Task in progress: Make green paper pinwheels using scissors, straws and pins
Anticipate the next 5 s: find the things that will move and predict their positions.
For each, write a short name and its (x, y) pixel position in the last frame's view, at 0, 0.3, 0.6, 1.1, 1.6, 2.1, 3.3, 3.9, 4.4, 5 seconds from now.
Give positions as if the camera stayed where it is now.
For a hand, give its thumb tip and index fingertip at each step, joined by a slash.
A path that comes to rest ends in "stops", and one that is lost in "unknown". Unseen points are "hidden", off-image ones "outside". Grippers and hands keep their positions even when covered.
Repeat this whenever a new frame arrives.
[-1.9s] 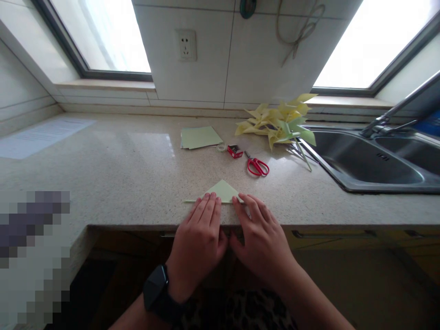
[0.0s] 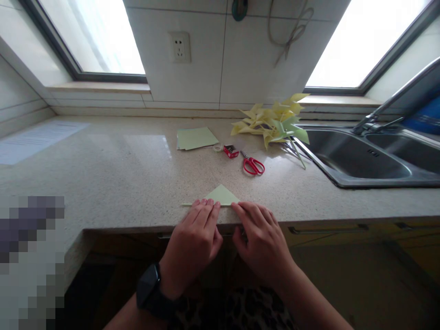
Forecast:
green paper rolled into a stick: (221, 197) (221, 195) (222, 194) (222, 192) (222, 191) (222, 189) (219, 186) (217, 186) (203, 177) (197, 164)
left hand: (213, 226)/(221, 203) (215, 227)/(221, 201) (219, 226)/(220, 197) (216, 222)/(218, 191) (215, 216)/(218, 188) (216, 208)/(216, 182) (216, 199)/(215, 173) (216, 192)/(218, 167) (216, 167)/(213, 178) (200, 159)/(199, 167)
right hand: (240, 225)/(232, 204) (237, 228)/(233, 201) (233, 224)/(231, 197) (227, 220)/(232, 194) (226, 219)/(233, 190) (227, 212)/(232, 184) (227, 189)/(223, 182) (226, 182)/(228, 185) (219, 159)/(221, 166) (225, 137)/(223, 139)

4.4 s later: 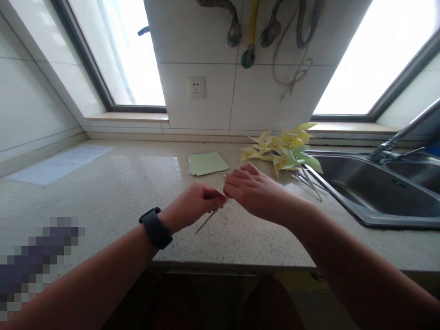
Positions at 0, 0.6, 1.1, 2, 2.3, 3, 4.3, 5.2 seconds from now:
green paper rolled into a stick: (214, 210) (208, 194) (208, 192) (206, 190) (208, 192) (213, 199) stops
small clear tape roll: (228, 174) (228, 174) (225, 179) (218, 190) (217, 187) (219, 195) stops
left hand: (227, 200)/(224, 211) (211, 190)/(210, 197) (210, 190)/(210, 197) (208, 191)/(210, 193) (210, 191)/(212, 195) (212, 202)/(212, 205) (211, 196)/(210, 203) (213, 197)/(212, 207)
right hand: (231, 192)/(232, 199) (235, 166)/(233, 167) (229, 178)/(228, 180) (220, 187)/(221, 190) (220, 184)/(222, 187) (219, 201)/(219, 193) (217, 194)/(225, 189) (213, 194)/(218, 193)

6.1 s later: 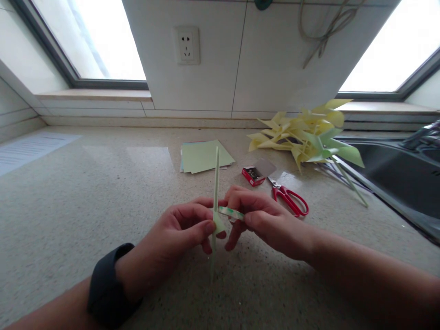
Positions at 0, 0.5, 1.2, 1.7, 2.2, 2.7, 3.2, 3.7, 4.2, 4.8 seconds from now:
green paper rolled into a stick: (217, 220) (218, 225) (215, 225) (213, 224) (206, 221) (204, 216) (215, 223) (208, 221) (206, 220) (219, 230)
small clear tape roll: (231, 214) (231, 224) (231, 215) (228, 224) (225, 223) (231, 205) (228, 221) (225, 223) (225, 226) (230, 221)
left hand: (217, 223)/(220, 236) (218, 227)/(223, 236) (217, 225)/(220, 232) (217, 225)/(220, 230) (208, 223)/(213, 228) (208, 219)/(207, 228) (216, 228)/(221, 231) (208, 220)/(218, 218) (210, 219)/(220, 221) (220, 234)/(221, 241)
right hand: (244, 227)/(239, 227) (238, 231)/(231, 244) (240, 224)/(239, 233) (242, 229)/(233, 238) (237, 227)/(229, 232) (241, 213)/(235, 219) (239, 227)/(229, 228) (239, 233)/(229, 228) (237, 232)/(233, 231) (239, 226)/(232, 228)

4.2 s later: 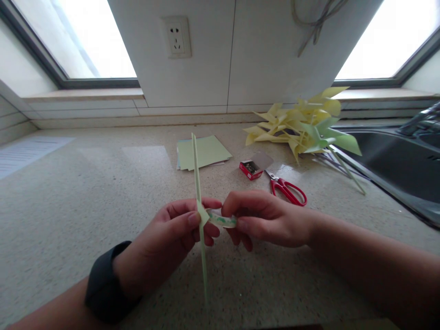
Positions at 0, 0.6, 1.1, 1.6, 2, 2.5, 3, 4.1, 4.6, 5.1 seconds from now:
green paper rolled into a stick: (201, 215) (216, 224) (209, 220) (210, 221) (213, 225) (214, 227) (207, 214) (212, 215) (210, 215) (213, 219)
small clear tape roll: (222, 220) (227, 215) (223, 213) (226, 216) (228, 221) (227, 216) (230, 190) (223, 206) (223, 206) (224, 212)
left hand: (206, 214)/(216, 215) (217, 228)/(219, 235) (214, 222)/(214, 229) (217, 221)/(215, 231) (216, 229)/(218, 236) (217, 228)/(219, 237) (210, 214)/(210, 216) (216, 216)/(220, 223) (213, 215)/(215, 221) (214, 221)/(213, 231)
right hand: (234, 226)/(230, 225) (237, 220)/(229, 222) (233, 216)/(226, 215) (237, 222)/(233, 224) (238, 228)/(236, 231) (234, 215)/(232, 219) (228, 198)/(233, 184) (228, 217)/(234, 216) (225, 216)/(232, 212) (231, 214)/(230, 223)

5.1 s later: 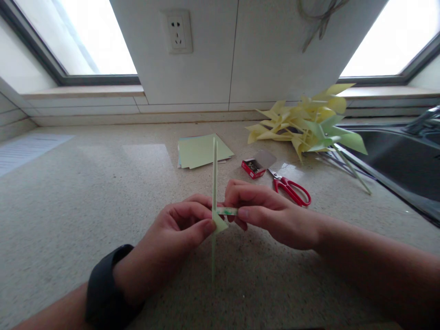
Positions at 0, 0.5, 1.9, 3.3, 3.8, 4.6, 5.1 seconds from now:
left hand: (217, 221)/(215, 231) (217, 224)/(216, 234) (220, 229)/(219, 240) (218, 229)/(218, 236) (218, 227)/(217, 238) (217, 228)/(216, 235) (217, 227)/(219, 234)
right hand: (234, 214)/(233, 223) (241, 221)/(237, 229) (242, 225)/(242, 235) (242, 225)/(239, 233) (241, 227)/(239, 233) (239, 224)/(239, 233) (245, 227)/(240, 233)

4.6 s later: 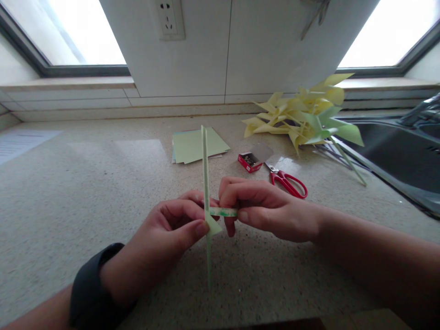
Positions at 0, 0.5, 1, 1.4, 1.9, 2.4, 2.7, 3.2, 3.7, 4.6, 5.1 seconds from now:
green paper rolled into a stick: (208, 220) (208, 219) (209, 219) (209, 219) (210, 219) (210, 220) (210, 219) (210, 219) (205, 214) (204, 205) (202, 205)
small clear tape roll: (223, 212) (224, 211) (224, 212) (225, 212) (224, 212) (226, 212) (226, 212) (225, 212) (221, 205) (215, 198) (215, 196)
left hand: (211, 223)/(209, 230) (210, 222)/(213, 230) (212, 223)/(211, 234) (212, 224)/(211, 234) (211, 223)/(209, 234) (211, 225)/(209, 231) (213, 226)/(209, 233) (212, 224)/(210, 236) (209, 214)/(206, 224) (205, 207)/(201, 214) (207, 205)/(201, 216)
right hand: (234, 218)/(233, 228) (240, 222)/(235, 227) (239, 220)/(235, 228) (239, 218)/(234, 229) (237, 216)/(234, 228) (235, 218)/(237, 226) (242, 219)/(236, 227) (239, 220)/(236, 229) (237, 212)/(227, 213) (222, 201)/(228, 202) (230, 201)/(235, 201)

